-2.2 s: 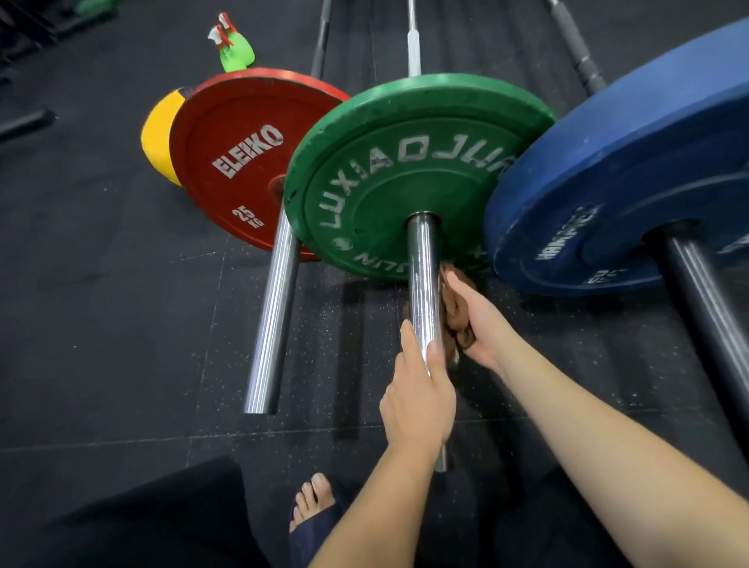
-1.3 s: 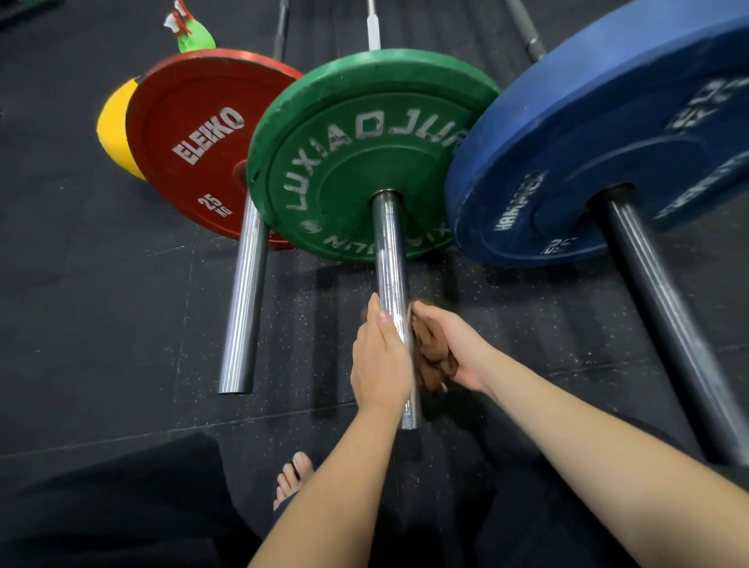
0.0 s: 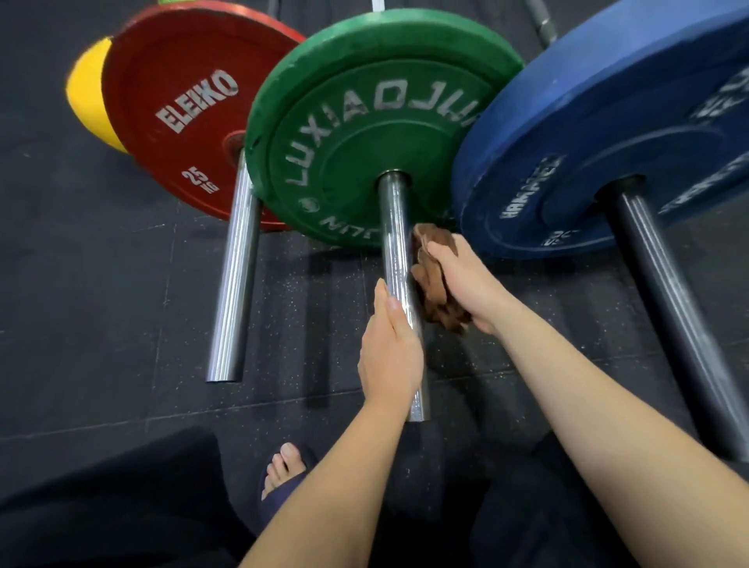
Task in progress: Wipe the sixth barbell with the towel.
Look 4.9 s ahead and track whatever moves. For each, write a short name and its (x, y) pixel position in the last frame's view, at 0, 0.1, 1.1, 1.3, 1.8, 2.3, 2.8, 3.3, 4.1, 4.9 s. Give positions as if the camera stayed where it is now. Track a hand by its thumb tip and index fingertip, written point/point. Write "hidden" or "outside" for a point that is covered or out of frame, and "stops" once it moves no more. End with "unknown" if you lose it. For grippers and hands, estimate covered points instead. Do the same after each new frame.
brown towel: (434, 279) (423, 240) (411, 253) (410, 248) (425, 319) (442, 396) (449, 444) (454, 439) (461, 438) (343, 322)
left hand: (390, 299)/(378, 275) (389, 297)/(378, 274) (384, 298)/(373, 276) (383, 297)/(371, 276) (381, 299)/(374, 277) (376, 304)/(371, 280) (372, 308)/(370, 284) (373, 308)/(371, 283) (376, 305)/(375, 280) (325, 294)/(342, 288)
right hand: (428, 242)/(418, 248) (420, 213)/(411, 208) (405, 236)/(401, 228) (404, 224)/(396, 224) (417, 301)/(407, 290) (422, 359)/(414, 340) (429, 404)/(421, 396) (434, 389)/(424, 369) (432, 389)/(421, 378) (389, 293)/(419, 271)

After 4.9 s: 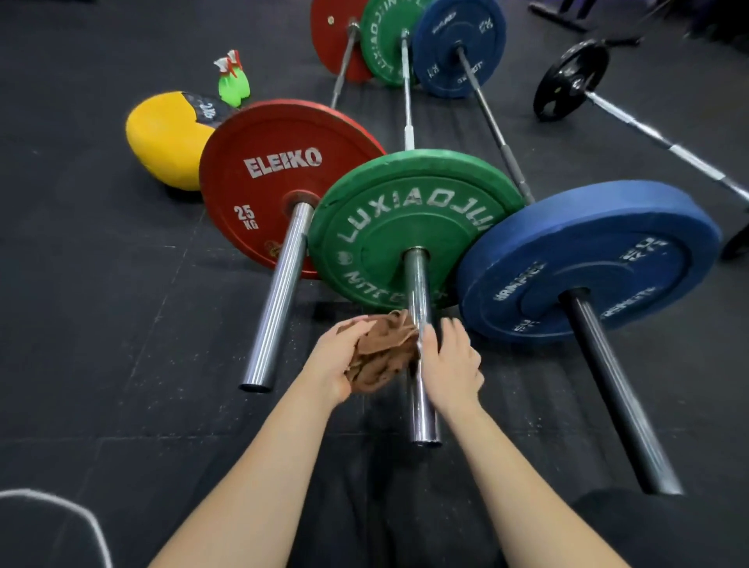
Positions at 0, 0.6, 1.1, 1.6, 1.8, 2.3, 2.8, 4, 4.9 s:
brown towel: (383, 349) (378, 316) (400, 278) (408, 265) (409, 279) (410, 259) (409, 259) (403, 305) (406, 287)
left hand: (376, 323)/(384, 322) (369, 304)/(366, 297) (418, 280)/(397, 269) (422, 264)/(401, 262) (420, 279)/(406, 274) (419, 261)/(405, 256) (417, 260)/(405, 254) (407, 311)/(407, 295) (405, 299)/(410, 277)
right hand: (426, 331)/(442, 322) (412, 345)/(443, 337) (411, 346)/(438, 340) (416, 346)/(442, 340) (416, 347)/(443, 340) (411, 346)/(440, 338) (411, 346)/(438, 338) (420, 344)/(434, 339) (418, 344)/(434, 338)

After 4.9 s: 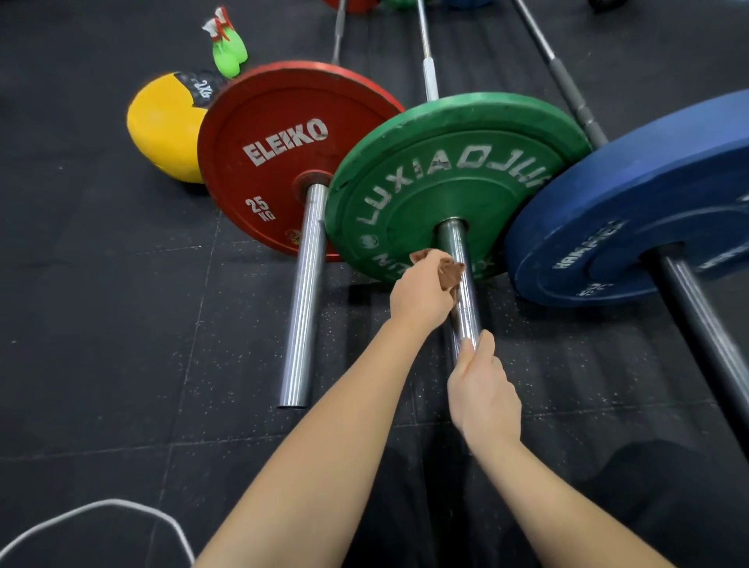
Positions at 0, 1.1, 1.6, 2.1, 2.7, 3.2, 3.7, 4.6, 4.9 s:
brown towel: (446, 272) (446, 301) (447, 320) (448, 358) (451, 370) (451, 359) (457, 360) (461, 445) (452, 411)
left hand: (447, 286)/(450, 259) (446, 318)/(459, 290) (446, 333)/(456, 309) (447, 371)/(460, 342) (449, 387)/(463, 356) (447, 375)/(462, 346) (455, 378)/(464, 346) (468, 457)/(471, 429) (459, 429)/(464, 394)
right hand: (467, 343)/(486, 330) (479, 342)/(488, 328) (488, 338)/(485, 330) (482, 346)/(480, 344) (496, 345)/(479, 364) (491, 339)/(493, 322) (497, 346)/(485, 336) (495, 351)/(495, 328) (491, 352)/(498, 329)

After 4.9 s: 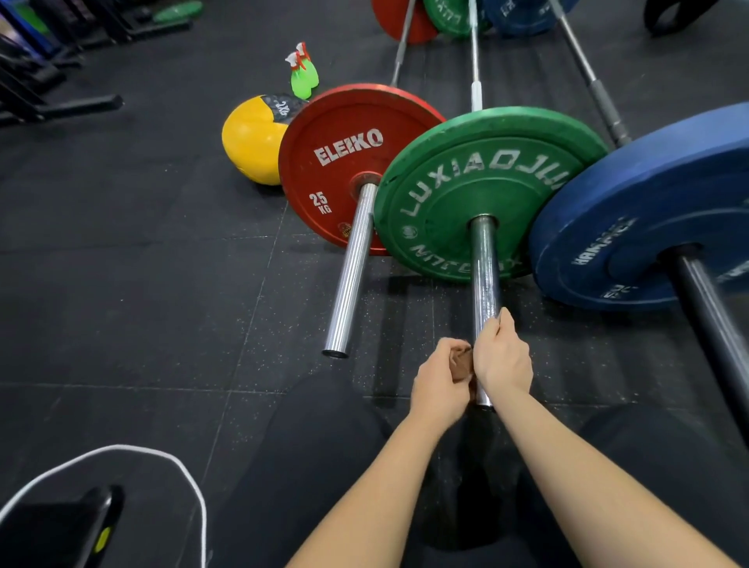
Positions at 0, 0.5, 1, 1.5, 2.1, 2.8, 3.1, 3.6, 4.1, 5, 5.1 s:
brown towel: (461, 364) (461, 381) (461, 403) (461, 400) (458, 366) (423, 356) (410, 339) (390, 297) (363, 226) (341, 196) (341, 198)
left hand: (466, 380)/(472, 351) (466, 393)/(474, 369) (469, 404)/(471, 385) (476, 403)/(471, 384) (470, 368)/(470, 352) (424, 338)/(417, 326) (414, 322)/(399, 310) (306, 258)/(326, 273) (335, 281)/(336, 302) (326, 281)/(339, 301) (324, 280)/(337, 300)
right hand: (500, 320)/(510, 306) (498, 321)/(510, 307) (499, 317)/(510, 307) (498, 316)/(507, 309) (500, 317)/(506, 310) (479, 321)/(489, 313) (453, 320)/(472, 293) (418, 296)/(411, 269) (367, 214)/(364, 198) (355, 198)/(355, 187) (355, 199)/(354, 187)

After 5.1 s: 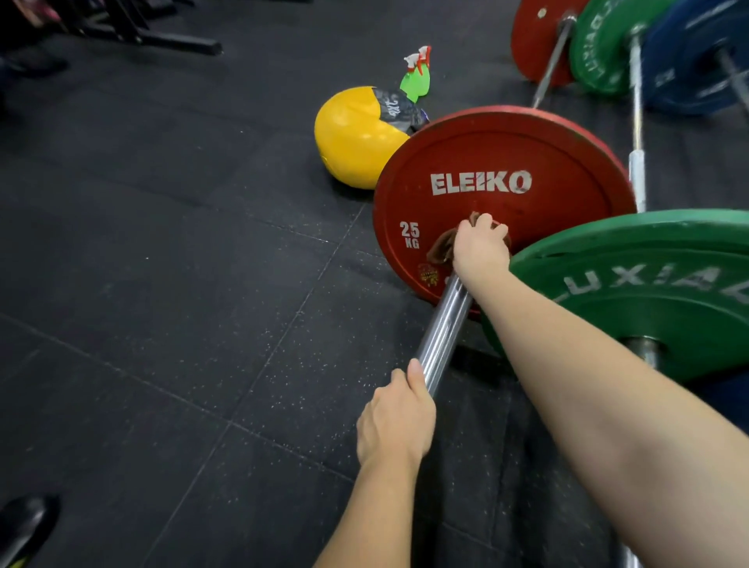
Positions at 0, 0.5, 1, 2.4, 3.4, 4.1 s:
brown towel: (449, 242) (444, 257) (435, 295) (410, 347) (435, 343) (432, 435)
left hand: (413, 359)/(413, 383) (405, 356)/(406, 379) (404, 359)/(403, 380) (386, 369)/(375, 350) (380, 353)/(383, 360) (364, 357)/(390, 359)
right hand: (468, 251)/(470, 235) (457, 254)/(460, 238) (438, 285)/(445, 272) (411, 348)/(424, 346) (426, 341)/(438, 338) (411, 441)/(418, 441)

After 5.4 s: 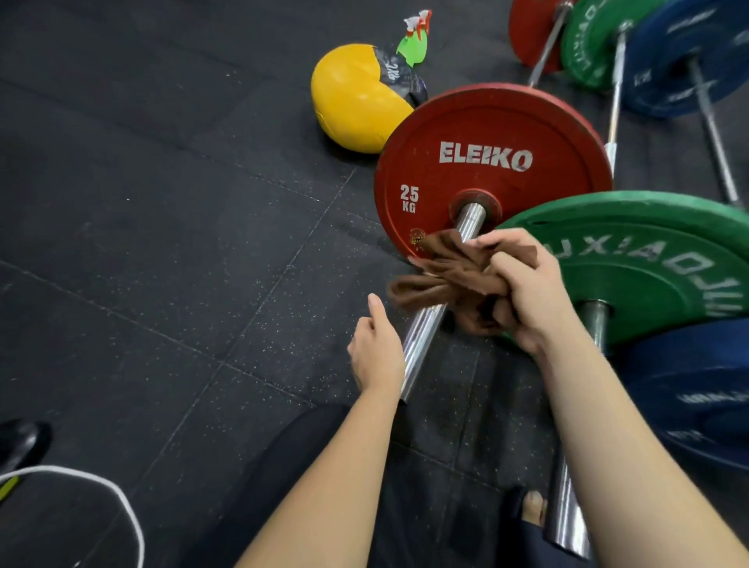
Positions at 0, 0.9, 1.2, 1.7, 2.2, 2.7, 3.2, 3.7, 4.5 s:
brown towel: (465, 281) (476, 321) (451, 283) (438, 248) (434, 242) (457, 246) (435, 273) (420, 298) (421, 324)
left hand: (368, 298)/(392, 324) (435, 303)/(396, 307) (426, 304)/(405, 338) (416, 299)/(396, 336) (412, 298)/(388, 336) (404, 294)/(380, 331) (404, 295)/(382, 333) (405, 296)/(382, 334) (372, 281)/(380, 306)
right hand: (484, 270)/(475, 246) (472, 312)/(472, 308) (445, 283)/(434, 280) (468, 241)/(438, 239) (466, 225)/(443, 231) (446, 223)/(444, 232) (444, 238)/(432, 253) (430, 261)/(412, 276) (429, 278)/(407, 293)

